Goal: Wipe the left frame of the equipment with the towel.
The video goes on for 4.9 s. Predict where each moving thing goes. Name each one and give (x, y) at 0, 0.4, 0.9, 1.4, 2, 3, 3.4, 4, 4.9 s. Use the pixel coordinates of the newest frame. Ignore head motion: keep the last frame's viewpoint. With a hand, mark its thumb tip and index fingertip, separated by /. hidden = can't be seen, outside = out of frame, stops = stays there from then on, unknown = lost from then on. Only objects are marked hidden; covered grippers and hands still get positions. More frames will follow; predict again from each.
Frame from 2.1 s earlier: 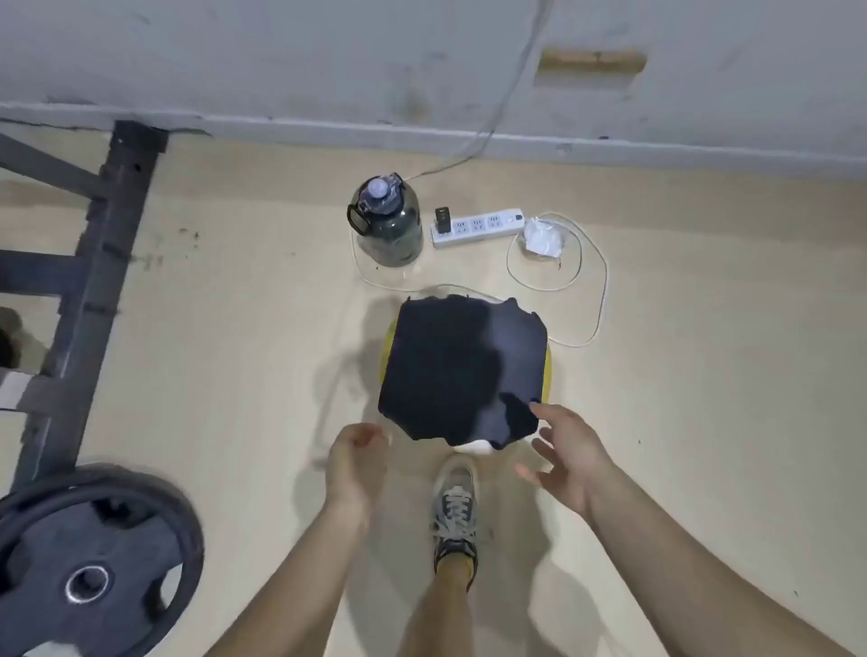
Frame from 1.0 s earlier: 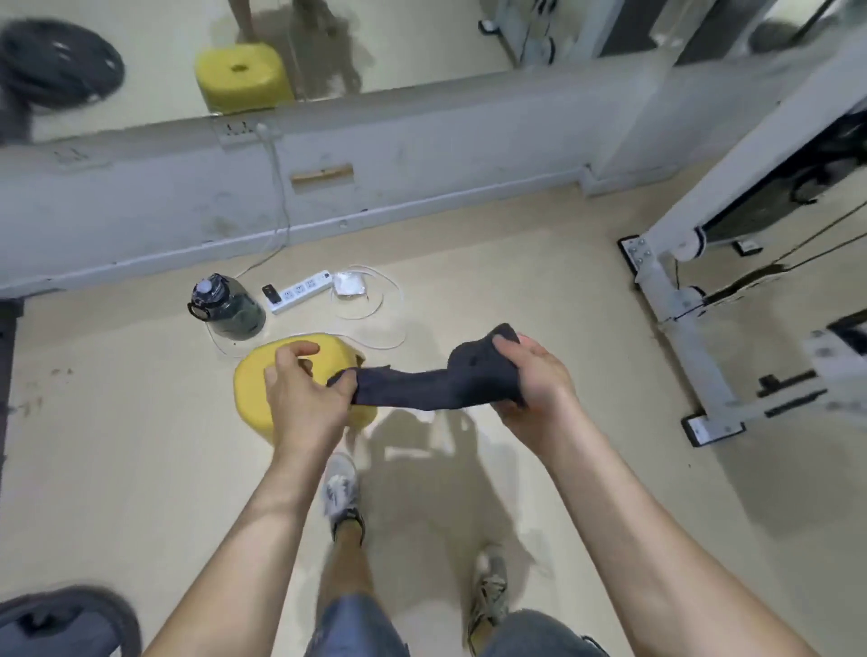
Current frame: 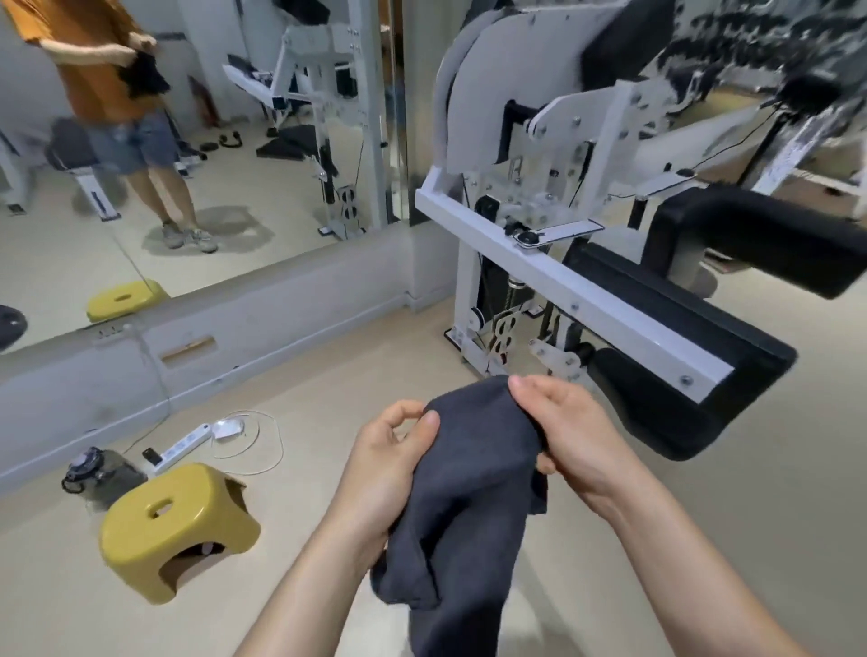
dark gray towel: (467, 501) (712, 434) (679, 381) (617, 314) (660, 338) (595, 305) (553, 252) (548, 252) (578, 248)
left hand: (438, 411)/(446, 420) (671, 361)/(692, 358) (631, 326)/(648, 307) (624, 315)/(618, 303) (649, 346)/(644, 325) (595, 299)/(590, 291) (542, 225)/(549, 225) (533, 227)/(537, 223) (548, 225)/(547, 237)
right hand: (504, 380)/(493, 412) (769, 367)/(790, 349) (703, 371)/(689, 343) (628, 387)/(626, 332) (705, 357)/(669, 346) (624, 322)/(612, 295) (576, 236)/(559, 236) (559, 235)/(546, 227) (576, 222)/(571, 217)

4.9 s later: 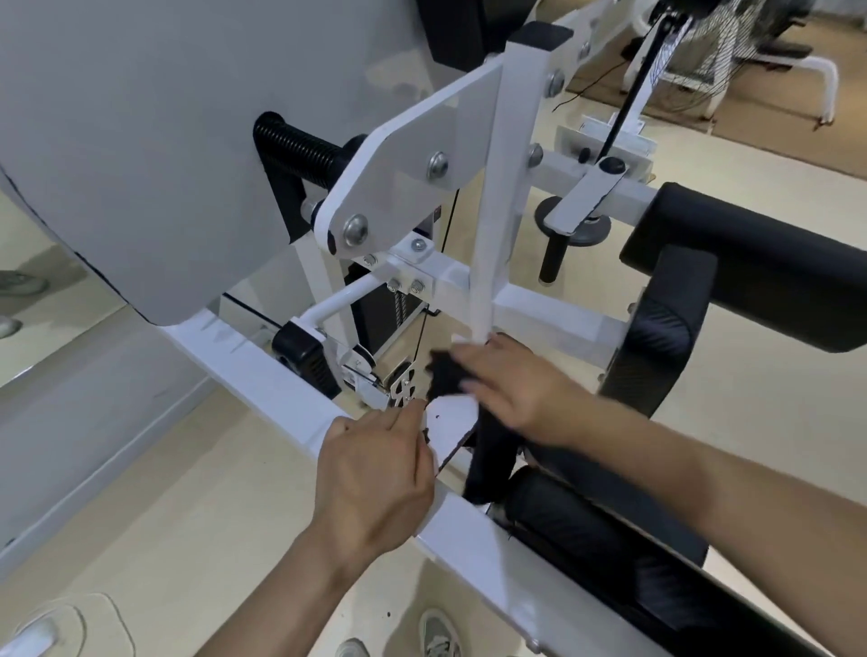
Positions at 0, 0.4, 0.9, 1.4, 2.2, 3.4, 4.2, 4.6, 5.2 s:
dark gray towel: (481, 413) (470, 382) (418, 436) (462, 424) (466, 383) (494, 405) (409, 395) (319, 379) (258, 371)
left hand: (414, 435)/(418, 439) (409, 438)/(410, 417) (366, 445)/(381, 412) (391, 417)/(386, 393) (423, 352)/(417, 361) (454, 428)/(484, 327) (398, 388)/(411, 328) (325, 469)/(335, 390) (245, 437)/(261, 372)
right hand: (467, 377)/(454, 348) (442, 422)/(391, 410) (420, 405)/(390, 396) (445, 373)/(420, 352) (504, 364)/(485, 351) (533, 359)/(506, 323) (434, 382)/(402, 350) (325, 460)/(307, 389) (258, 467)/(265, 409)

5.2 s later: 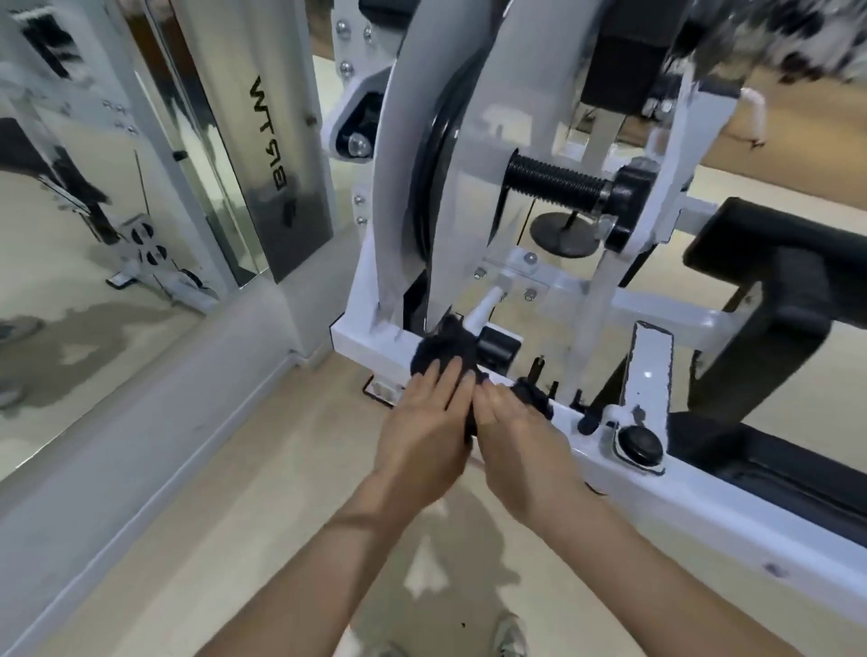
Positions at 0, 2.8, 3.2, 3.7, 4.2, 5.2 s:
dark gray towel: (467, 373) (496, 296) (514, 297) (496, 305) (531, 326) (717, 163)
left hand: (464, 433)/(464, 374) (523, 337)/(504, 339) (525, 339)/(507, 341) (503, 322)/(499, 317) (511, 349)/(509, 310) (731, 166)/(724, 141)
right hand: (491, 457)/(480, 406) (496, 268)/(505, 272) (511, 278)/(506, 284) (493, 338)/(484, 343) (520, 334)/(498, 334) (683, 178)/(687, 128)

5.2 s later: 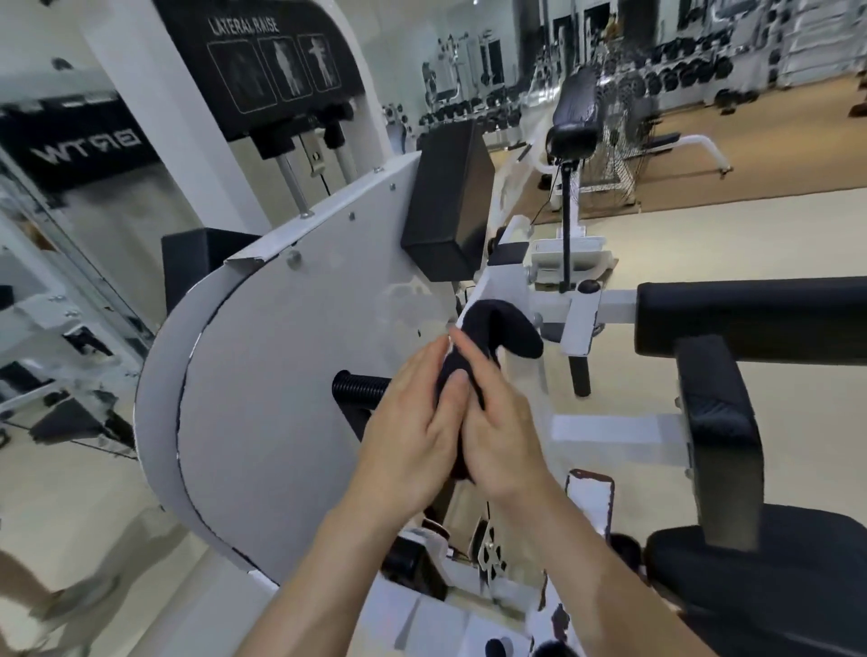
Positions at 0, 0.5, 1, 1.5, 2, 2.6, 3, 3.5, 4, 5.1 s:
dark gray towel: (474, 352) (470, 346) (464, 380) (431, 423) (458, 419) (489, 351) (475, 503) (495, 406) (533, 318) (527, 405)
left hand: (461, 370)/(470, 334) (467, 386)/(434, 325) (355, 302)/(390, 332) (430, 313)/(418, 337) (461, 383)/(460, 324) (476, 327)/(473, 269) (444, 441)/(458, 383) (481, 350)/(514, 325) (547, 255)/(541, 258) (488, 334)/(500, 259)
right hand: (457, 370)/(450, 323) (433, 339)/(423, 339) (465, 265)/(492, 322) (415, 417)/(419, 339) (456, 394)/(453, 335) (493, 335)/(479, 283) (476, 438)/(463, 402) (522, 388)/(502, 369) (536, 303)/(526, 284) (536, 390)/(534, 396)

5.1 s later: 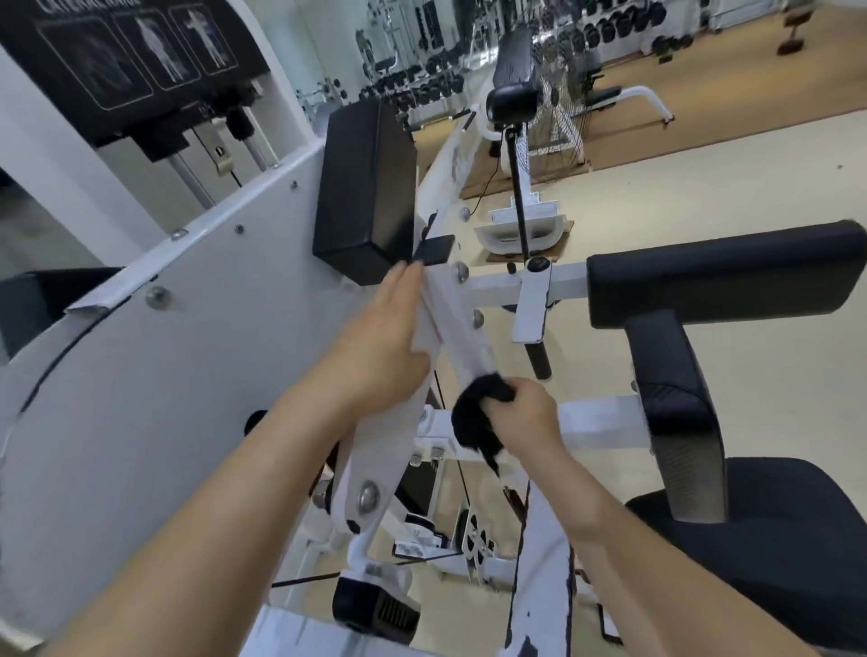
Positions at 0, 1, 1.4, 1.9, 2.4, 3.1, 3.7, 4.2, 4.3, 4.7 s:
dark gray towel: (477, 413) (365, 523) (257, 620) (118, 341) (90, 387) (253, 204) (207, 402) (255, 557) (254, 529) (215, 454)
left hand: (416, 351)/(420, 263) (345, 540)/(341, 452) outside/(205, 581) outside (9, 379)/(35, 293) (164, 232)/(189, 249) (66, 356)/(113, 272) (49, 381)/(96, 347) (44, 416)/(86, 327) (34, 423)/(54, 320)
right hand: (485, 396)/(484, 401) (369, 519)/(335, 511) (292, 593)/(234, 569) (86, 377)/(127, 306) outside/(46, 342) (243, 189)/(274, 172) (209, 447)/(197, 421) (246, 570)/(237, 568) (248, 531)/(236, 514) (214, 453)/(209, 467)

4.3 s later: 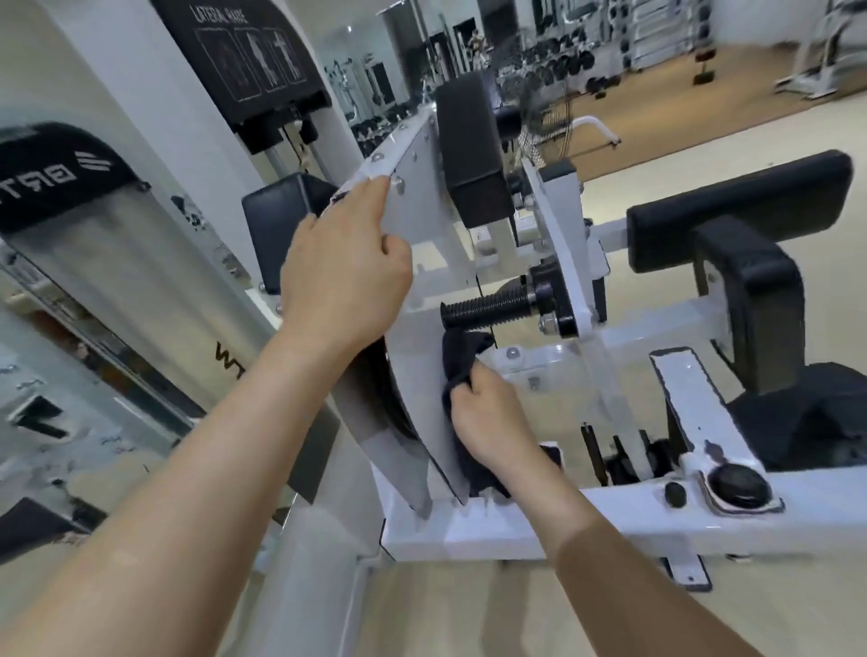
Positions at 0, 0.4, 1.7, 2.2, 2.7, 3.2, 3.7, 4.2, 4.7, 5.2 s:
dark gray towel: (463, 386) (440, 312) hidden (459, 270) (465, 259) (470, 260) (458, 343) (388, 325) (405, 182) (430, 121)
left hand: (379, 235)/(390, 176) (375, 239)/(377, 165) unknown
right hand: (462, 385)/(442, 380) (437, 313)/(437, 322) unknown

